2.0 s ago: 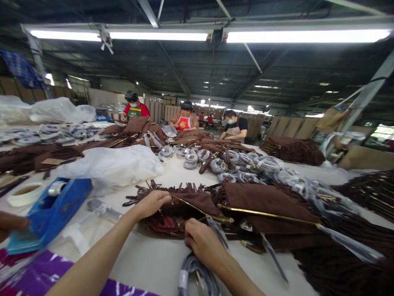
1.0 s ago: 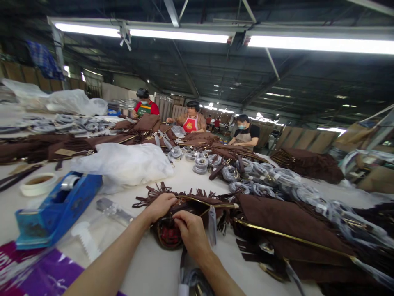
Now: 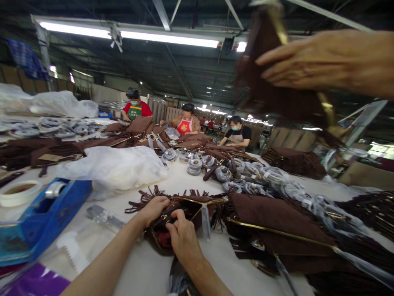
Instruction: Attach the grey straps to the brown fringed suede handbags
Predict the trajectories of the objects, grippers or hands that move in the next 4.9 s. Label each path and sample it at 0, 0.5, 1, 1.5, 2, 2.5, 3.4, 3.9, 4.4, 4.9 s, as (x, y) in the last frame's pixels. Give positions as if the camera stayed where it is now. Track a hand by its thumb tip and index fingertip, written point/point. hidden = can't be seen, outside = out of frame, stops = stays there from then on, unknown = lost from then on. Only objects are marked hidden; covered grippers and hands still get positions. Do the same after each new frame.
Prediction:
coiled grey strap: (182, 282) (182, 282) (182, 282) (182, 282) (186, 272) (188, 270) (187, 272) (186, 274) stops
left hand: (174, 202)/(169, 208) (179, 204)/(176, 210) (175, 206)/(173, 209) (175, 206)/(177, 207) (195, 215)/(190, 222) (195, 217)/(191, 225) (195, 219)/(191, 226) (192, 221)/(189, 226) (188, 222)/(188, 227) (188, 217)/(184, 223)
right hand: (172, 226)/(170, 219) (176, 227)/(172, 226) (174, 230)/(170, 229) (176, 216)/(174, 222) (198, 200)/(195, 201) (209, 194)/(202, 200) (196, 207)/(195, 210) (190, 211)/(189, 214) (190, 212)/(189, 216) (193, 214)/(185, 211)

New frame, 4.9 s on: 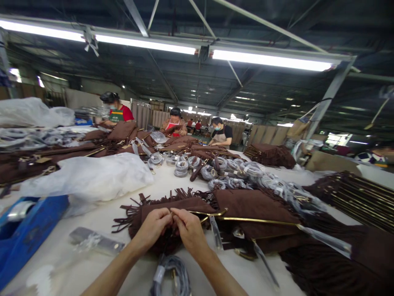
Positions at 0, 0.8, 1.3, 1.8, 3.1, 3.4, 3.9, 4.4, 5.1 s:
brown fringed suede handbag: (171, 216) (175, 216) (173, 213) (172, 217) (177, 211) (214, 143) (239, 180) (255, 203) (255, 203)
coiled grey strap: (171, 276) (178, 240) hidden hidden hidden hidden hidden hidden hidden
clear plastic strip: hidden hidden hidden hidden hidden hidden outside (61, 274) (101, 256)
left hand: (173, 218)/(169, 226) (164, 214)/(170, 221) (152, 228)/(162, 232) (200, 239)/(198, 234) (138, 237)/(145, 223) (127, 235)/(137, 224) outside/(20, 255) (42, 278)/(49, 283) (74, 278)/(79, 275)
right hand: (177, 215)/(170, 213) (175, 266)/(180, 249) (208, 222)/(201, 220) (216, 220)/(213, 223) (186, 210)/(183, 209) (250, 148)/(236, 142) unknown

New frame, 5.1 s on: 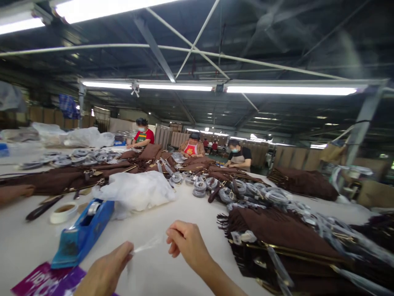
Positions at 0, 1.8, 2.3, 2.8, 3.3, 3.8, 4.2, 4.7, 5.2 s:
coiled grey strap: hidden (205, 184) (203, 192) (197, 242) (186, 243) (202, 249) (206, 252) (203, 254) (208, 256)
coiled grey strap: hidden (200, 189) (200, 199) (177, 259) (176, 252) stops
left hand: (127, 261)/(129, 260) (213, 192)/(213, 186) (202, 204)/(204, 197) (198, 245)/(192, 251) (219, 244)/(215, 238) (235, 236)/(232, 245) (237, 247)/(238, 256) (233, 259)/(233, 264) (239, 257)/(239, 269)

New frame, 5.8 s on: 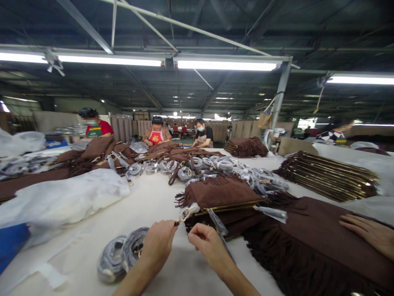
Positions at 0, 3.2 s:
coiled grey strap: (137, 249) (152, 217)
left hand: (173, 227)/(173, 235) (159, 187)/(159, 198)
right hand: (190, 237)/(193, 244) (182, 233)/(185, 239)

